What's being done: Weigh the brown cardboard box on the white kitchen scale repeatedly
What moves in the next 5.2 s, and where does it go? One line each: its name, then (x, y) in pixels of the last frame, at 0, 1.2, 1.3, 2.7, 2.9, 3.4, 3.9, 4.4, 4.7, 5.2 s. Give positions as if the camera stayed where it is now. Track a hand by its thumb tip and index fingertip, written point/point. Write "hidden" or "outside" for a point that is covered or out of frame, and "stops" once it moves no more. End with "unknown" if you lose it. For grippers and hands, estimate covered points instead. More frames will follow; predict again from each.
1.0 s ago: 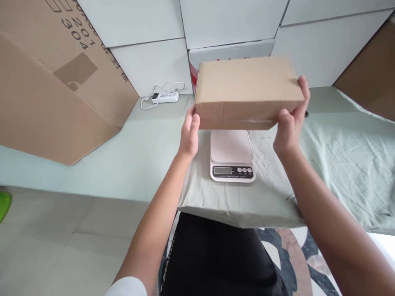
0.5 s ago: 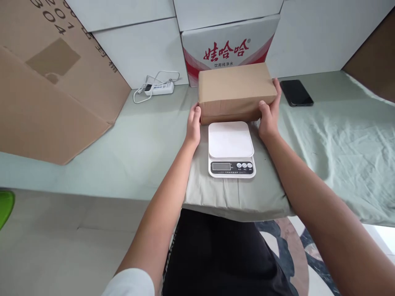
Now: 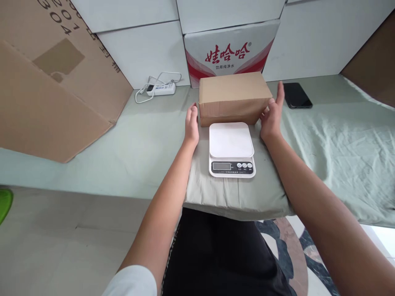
small plain brown cardboard box: (234, 99) (234, 99) (234, 99) (233, 99) (239, 88) (247, 113) (247, 117) (246, 118) (246, 117) (245, 78)
left hand: (190, 104)/(197, 101) (191, 104)/(197, 101) (191, 104)/(197, 101) (197, 105)/(205, 102) (200, 106)/(204, 95) (195, 147)/(201, 124) (196, 146)/(201, 125) (195, 145)/(196, 123) (195, 144)/(202, 125) (191, 97)/(203, 85)

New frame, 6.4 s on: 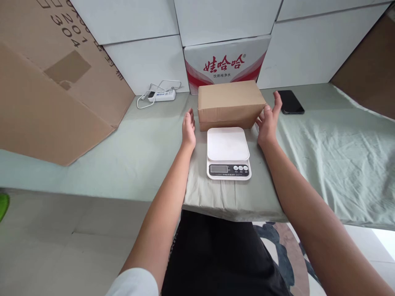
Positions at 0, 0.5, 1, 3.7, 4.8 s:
small plain brown cardboard box: (230, 105) (231, 101) (232, 97) (228, 105) (227, 108)

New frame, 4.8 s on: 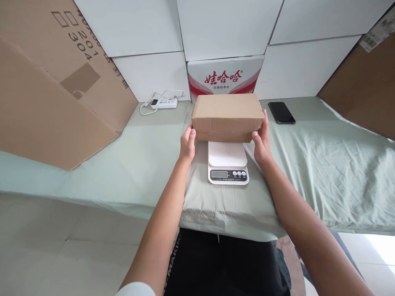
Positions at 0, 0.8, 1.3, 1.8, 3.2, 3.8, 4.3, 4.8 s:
small plain brown cardboard box: (226, 118) (230, 117) (239, 122) (236, 129) (242, 116) (232, 112) (228, 115) (227, 115)
left hand: (193, 128)/(198, 119) (196, 127)/(200, 117) (194, 145)/(199, 128) (192, 149)/(197, 136) (189, 135)/(199, 124) (199, 119)/(204, 118) (194, 118)/(203, 121) (195, 122)/(201, 120)
right hand: (252, 134)/(261, 109) (253, 134)/(263, 108) (270, 136)/(277, 108) (272, 141)/(272, 125) (288, 130)/(272, 112) (253, 121)/(262, 102) (247, 123)/(256, 104) (248, 123)/(250, 108)

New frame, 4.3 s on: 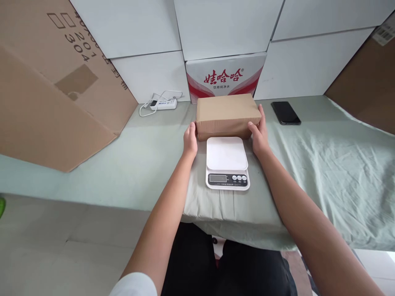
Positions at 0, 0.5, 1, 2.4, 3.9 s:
small plain brown cardboard box: (227, 116) (226, 116) (241, 116) (236, 97) (231, 112)
left hand: (191, 120)/(201, 122) (193, 123)/(200, 122) (189, 136)/(200, 125) (190, 126)/(197, 114) (197, 127)/(202, 119)
right hand: (247, 124)/(257, 104) (248, 124)/(251, 108) (267, 134)/(285, 103) (265, 118)/(279, 88) (250, 128)/(261, 106)

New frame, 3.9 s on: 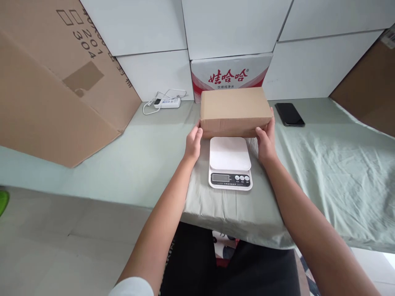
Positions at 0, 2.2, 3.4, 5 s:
left hand: (201, 126)/(206, 119) (196, 122)/(203, 119) (198, 133)/(204, 121) (195, 120)/(204, 117)
right hand: (255, 129)/(266, 107) (257, 123)/(261, 109) (263, 138)/(281, 109) (260, 126)/(266, 105)

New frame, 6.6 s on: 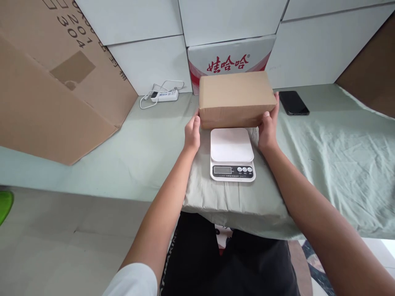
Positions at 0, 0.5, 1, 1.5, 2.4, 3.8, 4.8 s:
small plain brown cardboard box: (236, 99) (251, 121) (245, 125) (242, 89) (236, 102) (238, 92) (243, 123)
left hand: (196, 114)/(204, 108) (187, 149)/(203, 130) (185, 143)/(198, 130) (187, 115)/(202, 110) (199, 114)/(206, 111) (199, 114)/(206, 106) (193, 149)/(200, 136)
right hand: (264, 116)/(274, 91) (284, 148)/(306, 117) (291, 147)/(298, 119) (278, 109)/(292, 78) (262, 114)/(269, 95) (260, 113)/(276, 84) (270, 141)/(286, 111)

